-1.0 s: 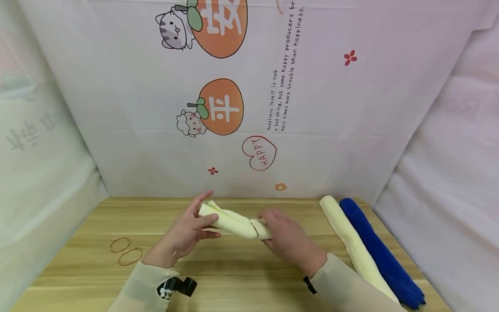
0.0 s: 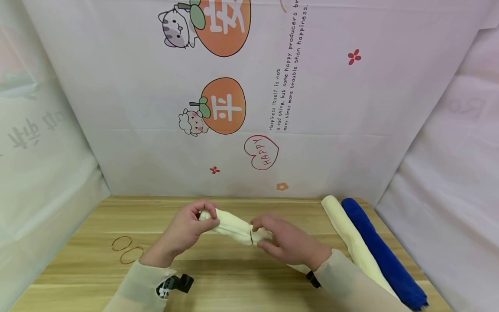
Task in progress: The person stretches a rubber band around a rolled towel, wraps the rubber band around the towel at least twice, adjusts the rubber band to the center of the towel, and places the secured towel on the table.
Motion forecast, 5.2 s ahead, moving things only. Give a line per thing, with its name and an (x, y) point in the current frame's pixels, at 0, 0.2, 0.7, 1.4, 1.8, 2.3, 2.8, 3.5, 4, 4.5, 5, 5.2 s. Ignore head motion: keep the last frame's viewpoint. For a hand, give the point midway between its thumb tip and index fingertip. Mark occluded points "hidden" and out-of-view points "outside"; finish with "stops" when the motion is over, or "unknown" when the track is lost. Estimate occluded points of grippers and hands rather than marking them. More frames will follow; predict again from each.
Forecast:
pale yellow rolled towel: (257, 236) (255, 240) (252, 241) (256, 242) (261, 247) (262, 226) (259, 234) (255, 238) (254, 244) (256, 246) (260, 236) (260, 237)
red rubber band: (251, 237) (251, 242) (255, 245) (260, 246) (260, 246) (258, 224) (252, 233) (251, 239) (254, 247) (253, 242) (257, 236) (254, 238)
left hand: (222, 221) (223, 221) (223, 223) (221, 222) (217, 220) (218, 201) (221, 210) (222, 210) (221, 211) (216, 211) (223, 220) (236, 235)
right hand: (260, 238) (256, 241) (263, 245) (271, 245) (269, 245) (271, 231) (263, 235) (257, 240) (266, 247) (261, 241) (272, 234) (273, 233)

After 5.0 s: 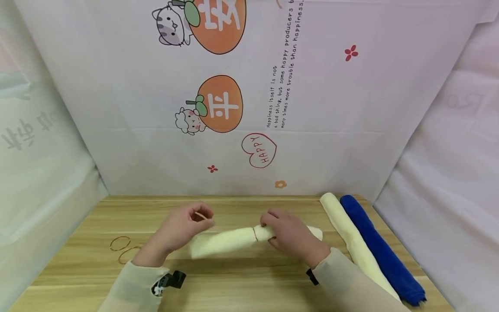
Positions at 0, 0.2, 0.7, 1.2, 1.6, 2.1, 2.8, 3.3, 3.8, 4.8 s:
pale yellow rolled towel: (258, 234) (258, 235) (264, 224) (262, 226) (258, 237) (254, 242) (257, 239) (259, 243) (252, 240) (254, 243)
red rubber band: (255, 234) (252, 237) (260, 224) (258, 225) (254, 236) (255, 246) (257, 241) (257, 238) (249, 239) (252, 243)
left hand: (221, 219) (234, 234) (222, 239) (213, 210) (216, 213) (218, 214) (219, 210) (224, 203) (218, 201) (214, 205)
right hand: (271, 233) (271, 231) (280, 224) (275, 229) (259, 238) (264, 247) (262, 242) (264, 236) (256, 242) (263, 243)

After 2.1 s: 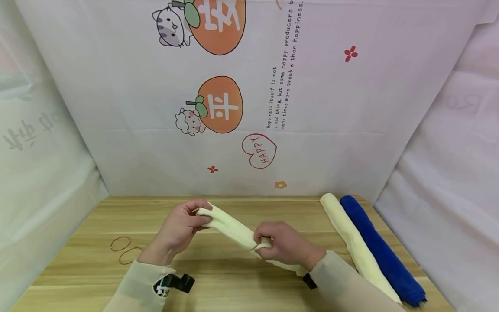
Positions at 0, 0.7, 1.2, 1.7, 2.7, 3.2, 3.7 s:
pale yellow rolled towel: (254, 243) (257, 240) (259, 244) (252, 240) (254, 243) (254, 239) (236, 225)
red rubber band: (255, 247) (257, 242) (257, 239) (249, 239) (252, 243) (250, 234) (230, 223)
left hand: (218, 214) (219, 211) (224, 204) (218, 201) (214, 205) (209, 204) (186, 200)
right hand: (264, 248) (262, 242) (264, 237) (256, 243) (263, 244) (262, 239) (283, 249)

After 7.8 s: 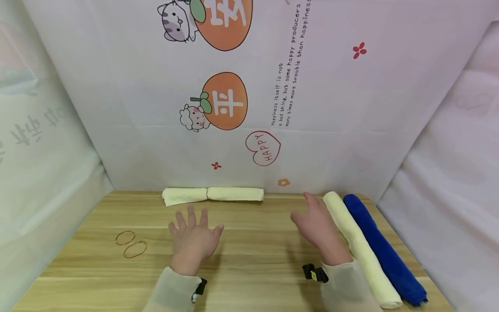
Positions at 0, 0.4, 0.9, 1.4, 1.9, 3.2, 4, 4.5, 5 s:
pale yellow rolled towel: (358, 241) (358, 241) (353, 239) (343, 241) (333, 240) (327, 245) (327, 250) (326, 253) (327, 259)
orange rubber band: (135, 250) (135, 250) hidden hidden hidden hidden hidden (192, 239) (206, 226)
left hand: (217, 217) (190, 229) (149, 250) (146, 249) (146, 252) (153, 251) (152, 250) (190, 236) (210, 225)
right hand: (305, 202) (326, 205) (346, 216) (337, 216) (324, 215) (305, 217) (292, 220) (291, 219) (295, 226)

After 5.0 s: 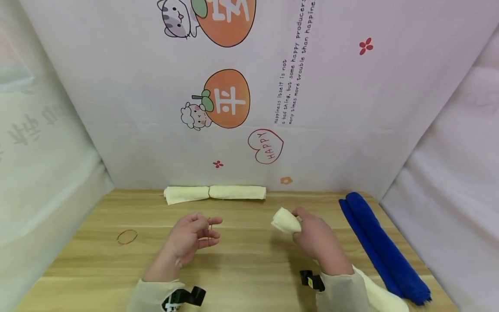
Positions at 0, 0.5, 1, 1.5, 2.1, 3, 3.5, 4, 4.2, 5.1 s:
pale yellow rolled towel: (331, 259) (330, 264) (324, 260) (314, 251) (308, 250) (308, 253) (308, 253) (307, 253) (307, 253) (302, 254)
orange rubber band: (210, 228) (230, 224) (240, 223) (244, 219) (245, 219) (253, 225) (255, 224) (255, 227) (255, 228) (269, 224)
left hand: (212, 225) (237, 216) (249, 216) (255, 217) (256, 217) (261, 222) (263, 226) (263, 225) (263, 226) (267, 237)
right hand: (299, 226) (295, 230) (289, 227) (280, 221) (271, 225) (265, 228) (264, 228) (261, 224) (260, 227) (285, 215)

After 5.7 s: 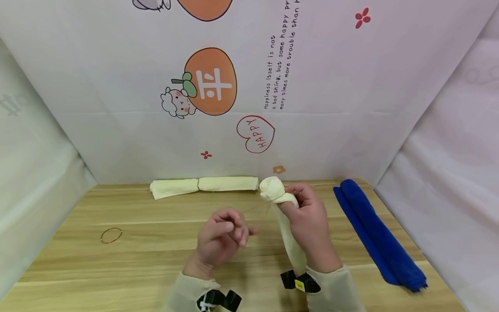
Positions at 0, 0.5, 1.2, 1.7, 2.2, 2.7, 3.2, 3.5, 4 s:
pale yellow rolled towel: (292, 243) (292, 243) (283, 246) (283, 248) (298, 246) (298, 240) (298, 239) (299, 240) (292, 234)
orange rubber band: (267, 205) (273, 200) (261, 206) (243, 209) (248, 218) (253, 220) (254, 222) (257, 216) (246, 212)
left hand: (250, 228) (233, 220) (252, 200) (256, 203) (260, 217) (261, 223) (257, 216) (259, 214) (247, 207)
right hand: (286, 196) (287, 195) (276, 202) (266, 215) (267, 225) (264, 225) (264, 221) (263, 217) (260, 218)

